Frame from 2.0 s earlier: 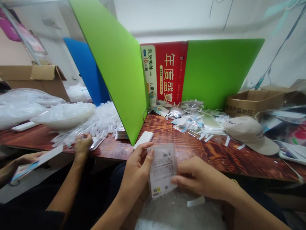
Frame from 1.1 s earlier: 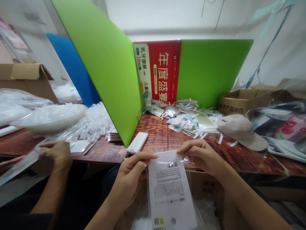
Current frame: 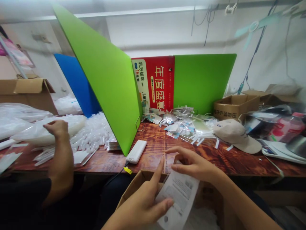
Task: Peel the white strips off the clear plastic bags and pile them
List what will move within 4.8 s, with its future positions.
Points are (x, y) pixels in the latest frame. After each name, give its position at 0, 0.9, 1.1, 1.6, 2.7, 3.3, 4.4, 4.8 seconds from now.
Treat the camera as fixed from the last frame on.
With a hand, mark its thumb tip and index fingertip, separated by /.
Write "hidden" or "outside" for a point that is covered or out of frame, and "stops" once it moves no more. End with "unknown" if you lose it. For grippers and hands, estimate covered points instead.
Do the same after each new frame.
clear plastic bag with printed card: hidden (170, 128) (164, 128) (159, 174) (163, 177) (167, 196) (163, 209) (159, 209)
white backing strip: hidden hidden hidden (166, 173) hidden hidden hidden (161, 168)
left hand: (169, 195)/(161, 159) (150, 163)/(154, 153) (150, 160)/(146, 144) (152, 180)/(160, 162) (157, 180)/(162, 160) (165, 186)/(171, 174) (163, 184)/(169, 179) (161, 182)/(166, 179)
right hand: (173, 166)/(166, 153) (168, 121)/(170, 128) (166, 122)/(164, 124) (180, 180)/(169, 165) (165, 166)/(160, 167) (163, 170)/(160, 167) (162, 172)/(158, 173) (165, 168)/(159, 169)

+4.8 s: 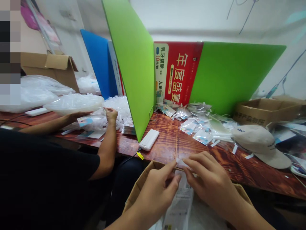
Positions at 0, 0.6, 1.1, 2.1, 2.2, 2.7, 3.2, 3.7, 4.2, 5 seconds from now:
clear plastic bag with printed card: (179, 203) (180, 208) (180, 207) (183, 193) (182, 191) (181, 199) (182, 197) (173, 176) (166, 182) (180, 201)
white backing strip: (183, 163) (184, 166) (182, 165) (179, 163) (178, 161) (178, 163) (203, 154) (225, 146) hidden hidden
left hand: (181, 176)/(185, 174) (182, 181)/(186, 180) (181, 182)/(186, 181) (180, 179)/(186, 170) (178, 174)/(183, 166) (180, 177)/(185, 178) (182, 173)/(187, 170) (167, 155)/(164, 158) (155, 161)/(154, 154) (162, 177)/(162, 172)
right hand: (189, 164)/(181, 163) (189, 163)/(182, 164) (184, 170)/(177, 174) (185, 162)/(178, 164) (185, 163)/(178, 161) (183, 167)/(176, 167) (187, 160)/(182, 167) (228, 135)/(221, 138) unknown

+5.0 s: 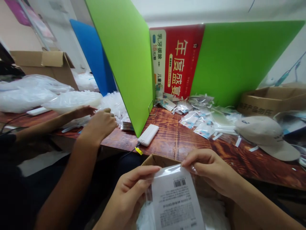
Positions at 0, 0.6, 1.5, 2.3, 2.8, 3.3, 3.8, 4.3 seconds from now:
clear plastic bag with printed card: (175, 201) (177, 202) (183, 221) hidden hidden hidden hidden hidden
clear plastic bag with printed card: hidden hidden (227, 138) (227, 138) (211, 145) (181, 158) (116, 188) (139, 184)
white backing strip: hidden hidden (243, 144) (243, 144) (225, 151) (192, 164) (111, 195) (150, 191)
left hand: (155, 176)/(157, 170) (149, 180)/(154, 180) outside/(165, 173) unknown
right hand: (187, 169)/(183, 167) (189, 171)/(184, 171) (173, 193)/(163, 177) (239, 129)/(238, 130) unknown

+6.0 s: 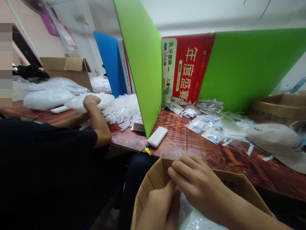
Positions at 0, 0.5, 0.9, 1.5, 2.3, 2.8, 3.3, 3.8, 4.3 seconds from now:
clear plastic bag with printed card: (179, 198) (179, 203) (179, 204) (160, 178) (172, 187) (173, 188) (175, 191) (178, 186) outside
white backing strip: (172, 167) (169, 172) (172, 178) (190, 152) hidden hidden hidden hidden hidden
left hand: (179, 187)/(186, 178) (175, 184)/(182, 181) (178, 192)/(185, 186) (152, 161)/(155, 155) (161, 165)/(160, 153) (153, 177)/(157, 174) unknown
right hand: (174, 175)/(169, 177) (178, 177)/(169, 176) (179, 182)/(178, 193) (194, 156)/(193, 160) (181, 158)/(180, 156) (191, 166)/(185, 165) (190, 173)/(184, 163) (182, 165)/(177, 143) (278, 115)/(244, 114)

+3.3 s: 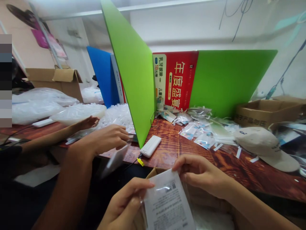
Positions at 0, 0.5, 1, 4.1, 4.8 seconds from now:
clear plastic bag with printed card: (167, 203) (171, 197) outside hidden hidden
clear plastic bag with printed card: hidden hidden (181, 140) (163, 158) (178, 154)
white backing strip: hidden hidden (169, 133) hidden (200, 160)
right hand: (180, 181)/(175, 172) (173, 174)/(167, 153) (247, 122)/(222, 122) (167, 133)/(167, 131) (190, 152)/(187, 149)

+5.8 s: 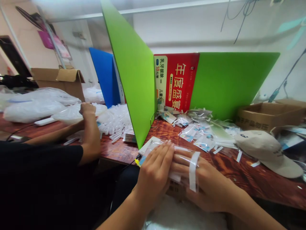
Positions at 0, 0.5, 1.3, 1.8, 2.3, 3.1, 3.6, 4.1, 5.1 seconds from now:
clear plastic bag with printed card: (171, 163) (177, 170) (177, 200) (172, 177) (167, 175) (166, 187) (179, 195) (178, 190) (261, 211)
white backing strip: (193, 171) (184, 143) (212, 141) (227, 140) hidden hidden hidden hidden hidden
left hand: (166, 166)/(175, 146) (185, 173)/(190, 156) (180, 173)/(185, 166) (165, 157)/(165, 150) (159, 154)/(158, 149) (163, 156)/(161, 152) (164, 162)/(166, 160) (160, 164)/(165, 163) (170, 166)/(173, 156)
right hand: (185, 180)/(167, 176) (189, 166)/(178, 164) (181, 160)/(180, 167) (229, 134)/(225, 137) unknown

